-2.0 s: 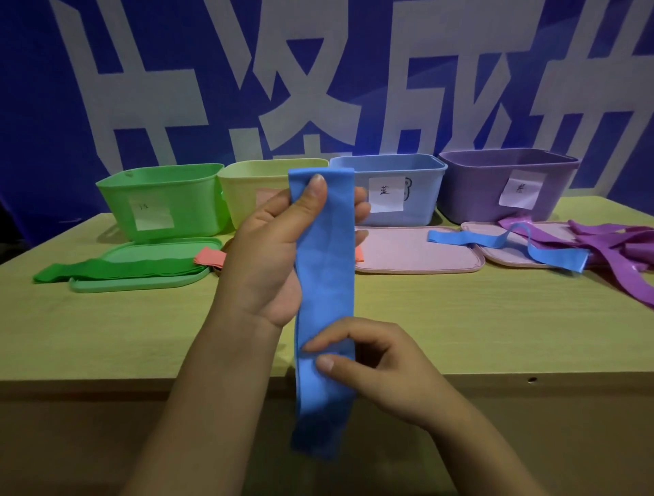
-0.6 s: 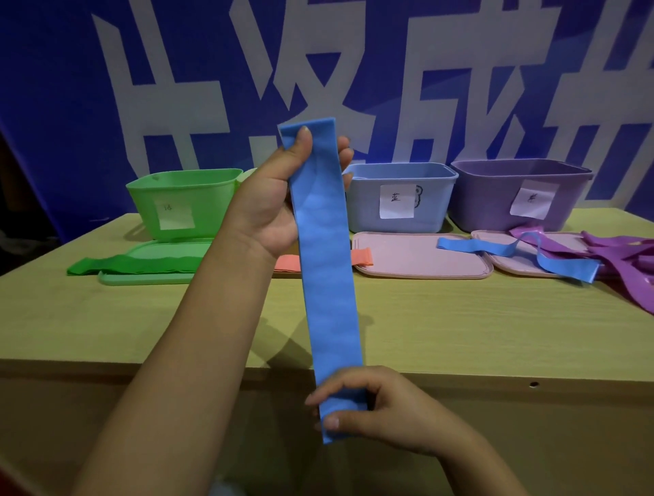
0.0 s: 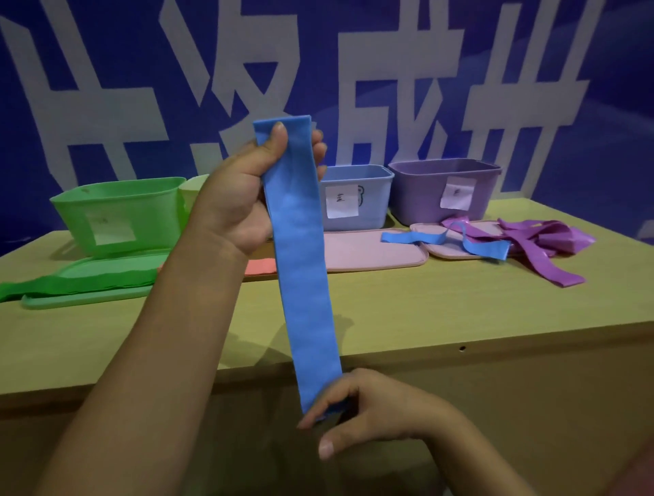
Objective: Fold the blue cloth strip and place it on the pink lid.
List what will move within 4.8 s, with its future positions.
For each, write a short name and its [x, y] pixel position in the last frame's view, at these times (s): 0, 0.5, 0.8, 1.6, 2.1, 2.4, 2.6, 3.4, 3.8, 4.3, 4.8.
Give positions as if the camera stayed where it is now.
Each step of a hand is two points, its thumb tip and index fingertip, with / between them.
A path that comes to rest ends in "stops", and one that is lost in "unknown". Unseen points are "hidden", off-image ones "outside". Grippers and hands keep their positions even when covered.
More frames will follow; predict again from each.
blue cloth strip: [304, 268] [324, 289] [338, 304] [334, 309] [333, 308] [324, 308] [316, 308] [312, 325] [300, 334] [309, 326] [327, 324]
blue cloth strip: [450, 237] [450, 237] [450, 237] [444, 233] [443, 210] [434, 192] [421, 206] [343, 307] [325, 325] [324, 313] [326, 317]
left hand: [285, 130]/[312, 136] [314, 178]/[338, 180] [335, 202]/[353, 202] [329, 215]/[344, 213] [326, 215]/[336, 216] [315, 215]/[322, 209] [303, 212]/[287, 188] [312, 260]/[307, 221] [307, 264]/[314, 252] [318, 274]/[320, 253] [314, 265]/[318, 249]
right hand: [312, 443]/[295, 419] [459, 252]/[467, 241] [477, 258]/[489, 268] [488, 256]/[494, 248] [483, 163]/[483, 148] [464, 121]/[447, 110] [437, 114]/[430, 95] [337, 260]/[353, 230] [320, 274]/[336, 259] [334, 268]/[334, 254] [341, 265]/[343, 257]

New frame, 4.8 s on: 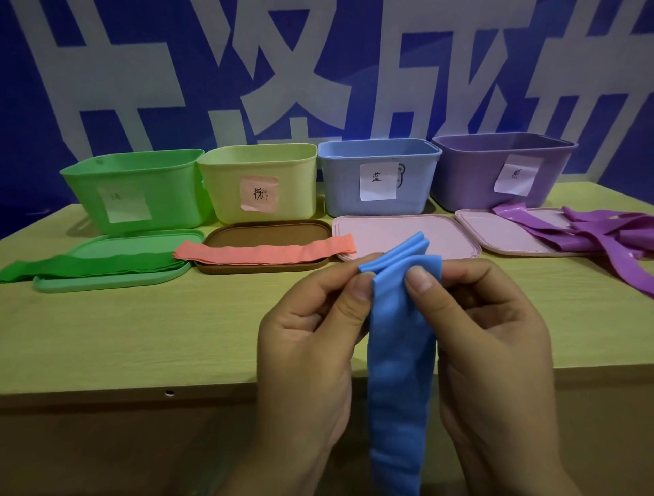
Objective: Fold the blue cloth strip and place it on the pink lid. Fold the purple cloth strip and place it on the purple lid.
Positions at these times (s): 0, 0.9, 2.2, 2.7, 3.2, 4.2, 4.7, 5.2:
blue cloth strip: [393, 373] [403, 370] [391, 350] [370, 284] [359, 283] [448, 168] [415, 205] [420, 206]
blue cloth strip: [403, 376] [413, 374] [390, 348] [364, 283] [351, 280] [413, 189] [398, 222] [405, 221]
left hand: [379, 286]/[379, 259] [385, 283]/[394, 257] [387, 202]/[416, 209] [346, 120]/[375, 126] [311, 132]/[336, 140] [310, 183]/[309, 181] [323, 214]/[309, 200] [329, 221]/[323, 205]
right hand: [414, 286]/[415, 272] [404, 284]/[427, 272] [356, 319]/[338, 294] [323, 366]/[308, 352] [330, 373]/[320, 356] [511, 185]/[531, 155] [476, 215]/[483, 198] [471, 215]/[479, 201]

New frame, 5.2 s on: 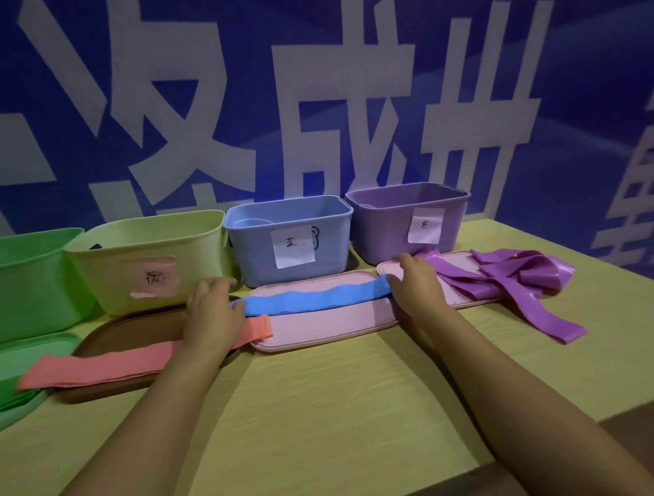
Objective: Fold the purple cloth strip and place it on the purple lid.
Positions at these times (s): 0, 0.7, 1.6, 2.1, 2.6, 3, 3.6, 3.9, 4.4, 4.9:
blue cloth strip: [317, 300] [292, 372] stops
blue cloth strip: [317, 300] [310, 326] stops
purple cloth strip: [516, 288] [514, 266] [363, 316] [325, 460] outside [222, 456] [215, 386] [203, 379] [191, 362] [215, 372]
left hand: [239, 300]/[231, 281] [321, 305]/[321, 285] [259, 237]/[304, 240] [335, 358]/[349, 378] [281, 366]/[302, 339] [222, 239]/[256, 246] [162, 180]/[193, 179] [133, 155]/[160, 152] [117, 168]/[144, 167] [133, 189]/[160, 186]
right hand: [390, 273]/[395, 256] [529, 270]/[531, 270] [384, 286]/[365, 316] [347, 310]/[305, 312] [291, 397]/[263, 395] outside outside outside outside outside

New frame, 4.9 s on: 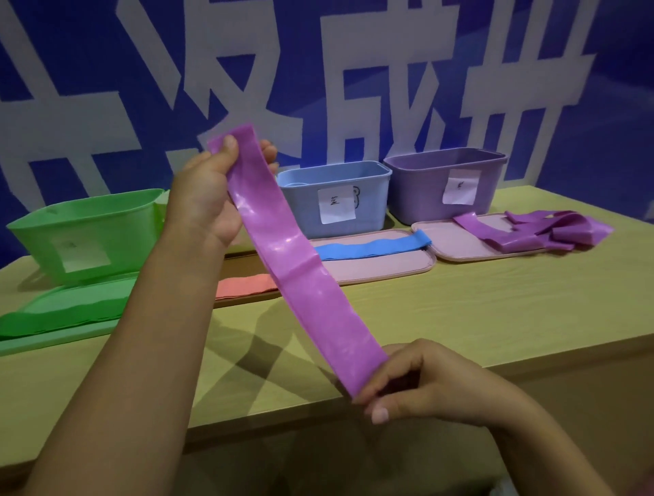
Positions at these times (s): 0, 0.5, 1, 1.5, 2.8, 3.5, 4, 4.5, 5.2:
purple cloth strip: [296, 268] [335, 325] [332, 326] [332, 330] [329, 369] [335, 359] [341, 371] [348, 363] [355, 357]
purple cloth strip: [506, 239] [506, 239] [486, 222] [409, 165] [332, 226] hidden hidden hidden hidden
left hand: [235, 139]/[253, 137] [331, 234]/[313, 207] [326, 241]/[332, 232] [317, 226]/[346, 244] [353, 258]/[359, 191] [318, 233]/[329, 160] [344, 278]/[364, 249] [340, 269]/[381, 247] [352, 277]/[375, 254]
right hand: [368, 414]/[352, 396] [493, 256]/[490, 249] [501, 215]/[504, 212] [449, 123]/[442, 121] [374, 190]/[355, 206] [386, 187]/[363, 203] [377, 268]/[360, 263] [377, 259]/[371, 249] [362, 264]/[357, 258]

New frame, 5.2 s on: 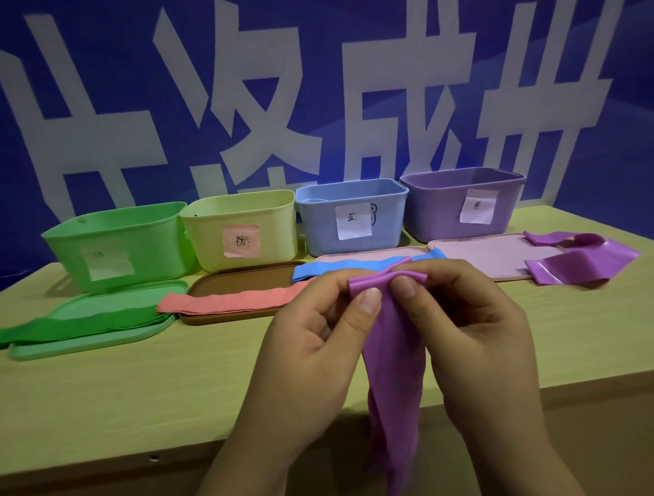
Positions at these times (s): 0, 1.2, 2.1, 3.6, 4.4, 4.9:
purple cloth strip: [386, 378] [366, 393] [375, 386] [383, 368] [380, 394] [378, 395]
purple cloth strip: [396, 376] [374, 393] [382, 386] [390, 385] [386, 400] [382, 397]
left hand: [384, 298]/[405, 276] [385, 298]/[396, 272] [378, 306]/[379, 268] [400, 303]/[398, 277] [378, 286]/[366, 276] [368, 295]/[364, 283]
right hand: [392, 285]/[389, 280] [394, 287]/[402, 273] [398, 300]/[400, 289] [422, 270]/[417, 241] [436, 315]/[432, 260] [439, 309]/[441, 259]

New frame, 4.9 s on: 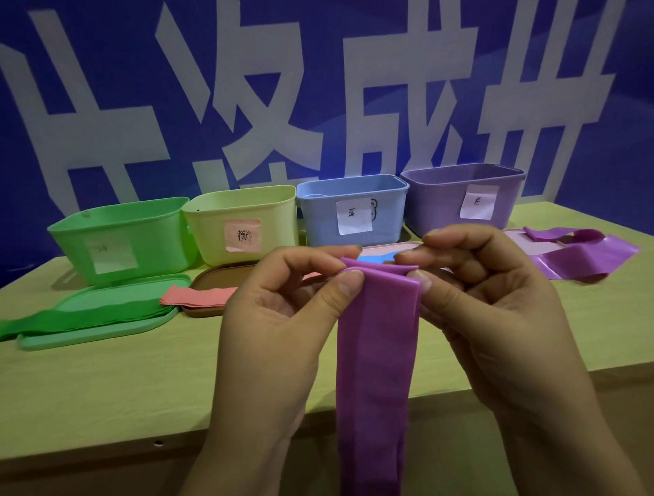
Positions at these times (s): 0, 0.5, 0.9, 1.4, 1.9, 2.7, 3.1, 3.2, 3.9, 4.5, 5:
purple cloth strip: [372, 376] [360, 371] [366, 371] [347, 372] [327, 328] [311, 282] [314, 281] [313, 275] [303, 317] [279, 301] [330, 332]
purple cloth strip: [376, 378] [362, 371] [367, 371] [349, 372] [329, 328] [312, 281] [315, 281] [315, 274] [305, 317] [280, 301] [332, 332]
left hand: [364, 283]/[359, 271] [371, 290]/[325, 248] [371, 245]/[373, 221] [375, 239]/[404, 230] [324, 192]/[353, 182] [279, 151]/[306, 136] [286, 145]/[314, 129] [290, 139]/[319, 126] [279, 166]/[303, 158] [251, 158]/[273, 149] [338, 192]/[384, 182]
right hand: [431, 295]/[433, 247] [388, 283]/[401, 241] [373, 260]/[387, 189] [352, 313]/[329, 305] [319, 394]/[297, 393] [344, 357]/[358, 349] [339, 358]/[350, 370] [335, 359]/[352, 372] [336, 369]/[336, 339] [333, 435]/[321, 441] [386, 315]/[402, 298]

